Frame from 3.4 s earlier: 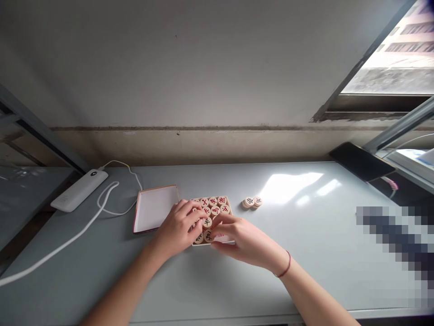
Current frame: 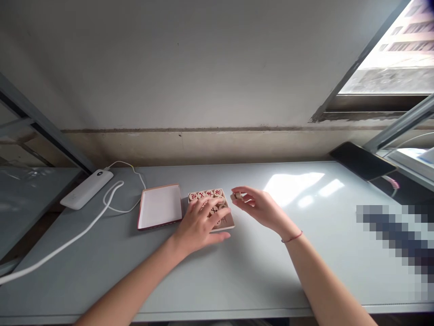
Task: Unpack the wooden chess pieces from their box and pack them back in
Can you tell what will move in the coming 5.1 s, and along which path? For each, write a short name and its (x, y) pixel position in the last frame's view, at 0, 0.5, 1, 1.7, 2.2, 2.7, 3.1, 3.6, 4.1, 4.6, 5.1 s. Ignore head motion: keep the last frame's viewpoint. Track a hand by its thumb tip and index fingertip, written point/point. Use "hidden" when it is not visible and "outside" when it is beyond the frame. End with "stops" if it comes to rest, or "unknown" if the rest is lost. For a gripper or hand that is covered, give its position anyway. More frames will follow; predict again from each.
Chinese chess box lid: (160, 206) (160, 206) (160, 206) (160, 206) (160, 204) (190, 174) (212, 189) (209, 205) stops
stack of wooden chess pieces: (237, 196) (239, 193) (235, 198) (227, 217) (225, 214) (225, 214) (225, 214) hidden hidden hidden hidden
left hand: (228, 229)/(228, 210) (222, 218)/(226, 215) (232, 230)/(226, 225) (204, 231)/(207, 226) (188, 200)/(181, 207) (174, 192)/(175, 201) (192, 191)/(189, 183) (195, 208)/(193, 196) (194, 209)/(190, 195) (181, 192)/(181, 199) (181, 192)/(181, 196)
right hand: (235, 199)/(231, 194) (236, 197)/(234, 193) (234, 202)/(231, 198) (231, 225)/(229, 226) (227, 217)/(222, 211) (231, 204)/(228, 197) (230, 199)/(231, 183) (224, 208)/(221, 198) (224, 211)/(221, 198) (231, 192)/(233, 199) (229, 187)/(229, 193)

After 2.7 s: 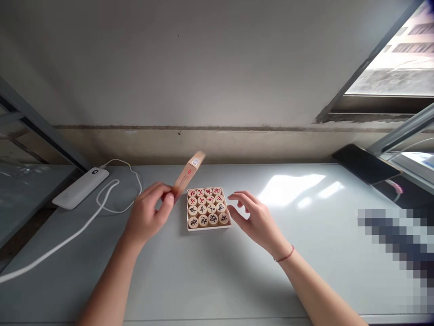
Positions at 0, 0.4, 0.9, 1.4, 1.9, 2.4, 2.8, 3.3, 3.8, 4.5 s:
Chinese chess box lid: (189, 175) (211, 191) (207, 207) stops
left hand: (171, 194)/(172, 203) (190, 194)/(187, 184) (193, 210)/(191, 198) (192, 211)/(188, 196) (179, 193)/(178, 200) (178, 193)/(179, 197) (179, 193)/(179, 199) (179, 192)/(179, 199) (181, 194)/(179, 201) (180, 196)/(179, 204)
right hand: (230, 208)/(228, 200) (230, 203)/(230, 185) (223, 211)/(220, 200) (223, 215)/(220, 200) (230, 193)/(232, 201) (229, 189)/(228, 194) (229, 191)/(229, 196) (228, 192)/(230, 200) (228, 192)/(230, 201) (227, 193)/(232, 203)

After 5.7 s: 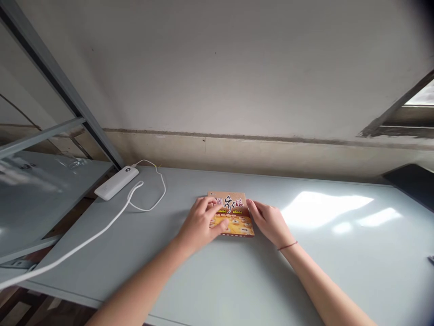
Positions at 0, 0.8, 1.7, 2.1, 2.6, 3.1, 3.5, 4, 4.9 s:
Chinese chess box lid: (229, 214) (202, 191) (179, 213) stops
round wooden piece, red character: hidden (212, 198) (212, 198) (212, 198) (209, 200) (225, 207) (254, 192) (252, 195) (253, 198)
left hand: (224, 220)/(225, 205) (202, 203)/(200, 192) (202, 213)/(204, 203) (202, 205)/(206, 199) (207, 199)/(207, 199) (227, 208)/(222, 206) (201, 194)/(205, 195) (208, 198)/(208, 199) (228, 205)/(226, 205)
right hand: (247, 201)/(251, 217) (245, 205)/(242, 203) (246, 212)/(243, 200) (242, 212)/(239, 203) (242, 216)/(238, 208) (232, 218)/(229, 207) (256, 198)/(253, 195) (254, 203)/(251, 196) (230, 216)/(226, 201)

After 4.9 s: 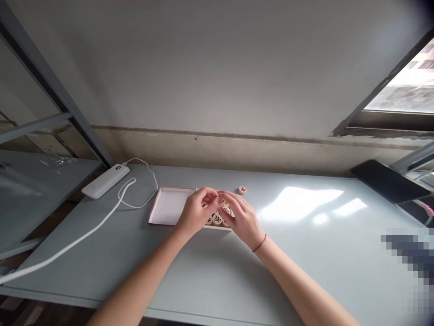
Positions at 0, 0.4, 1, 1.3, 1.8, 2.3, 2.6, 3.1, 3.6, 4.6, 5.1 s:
round wooden piece, red character: (218, 197) (242, 187) (238, 184) stops
round wooden piece, red character: (209, 193) (209, 193) (209, 193) (209, 193) (209, 193) (211, 191) (212, 190) (252, 180) (249, 185) hidden hidden
round wooden piece, red character: hidden hidden hidden hidden hidden hidden hidden (212, 183) (224, 192) (247, 184) (246, 183)
left hand: (219, 197)/(218, 198) (195, 191)/(199, 190) (196, 192)/(202, 189) (196, 190)/(201, 187) (205, 192)/(203, 199) (211, 192)/(209, 198) (214, 191)/(214, 192) (213, 182)/(211, 181) (223, 191)/(220, 190) (196, 190)/(200, 189) (196, 189)/(201, 189)
right hand: (221, 208)/(218, 194) (244, 190)/(240, 186) (239, 189)/(236, 186) (239, 188)/(236, 186) (238, 186)/(237, 182) (228, 194)/(227, 194) (227, 195)/(226, 189) (250, 186)/(249, 176) (227, 198)/(225, 188) (248, 189)/(246, 185) (248, 188)/(246, 184)

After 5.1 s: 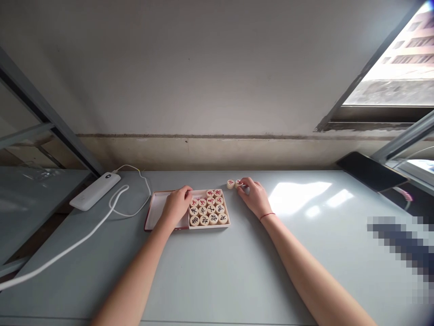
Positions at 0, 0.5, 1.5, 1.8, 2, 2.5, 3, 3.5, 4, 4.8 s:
round wooden piece, red character: (210, 193) (210, 193) (211, 192) (221, 190) (247, 178) (247, 183) (247, 187) hidden hidden hidden
round wooden piece, red character: hidden hidden hidden hidden (212, 184) (220, 190) (254, 181) (247, 184) stops
left hand: (189, 193)/(194, 192) (189, 193)/(194, 192) (213, 191)/(210, 195) (221, 191)/(219, 193) (213, 186)/(211, 183) (218, 195)/(221, 187) (217, 195)/(222, 186) (210, 192)/(214, 185) (212, 195)/(212, 200) (220, 191)/(219, 192)
right hand: (240, 188)/(239, 184) (239, 189)/(238, 185) (223, 196)/(221, 191) (224, 195)/(221, 187) (245, 183)/(244, 180) (230, 191)/(231, 187) (251, 183)/(250, 179) (248, 189)/(245, 184) (229, 195)/(225, 194) (227, 194)/(223, 186)

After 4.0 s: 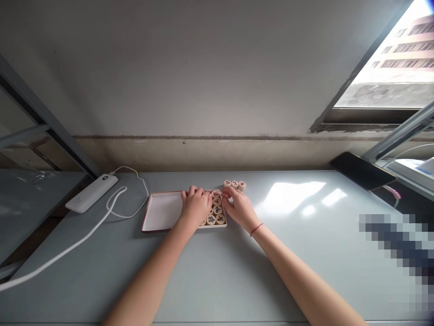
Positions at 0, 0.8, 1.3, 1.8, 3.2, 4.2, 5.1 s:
round wooden piece, red character: (216, 194) (219, 190) (251, 187) (250, 188) hidden hidden hidden
round wooden piece, red character: hidden hidden (203, 185) (218, 196) (249, 186) stops
left hand: (209, 195)/(209, 201) (217, 191)/(216, 192) (205, 189)/(204, 182) (215, 198)/(219, 191) (213, 197)/(221, 194) (191, 193)/(193, 196) (196, 195)/(197, 199)
right hand: (226, 196)/(222, 194) (224, 194)/(220, 186) (251, 189)/(250, 187) (217, 199)/(217, 194) (249, 188)/(248, 185) (217, 197)/(215, 193) (217, 197)/(217, 195)

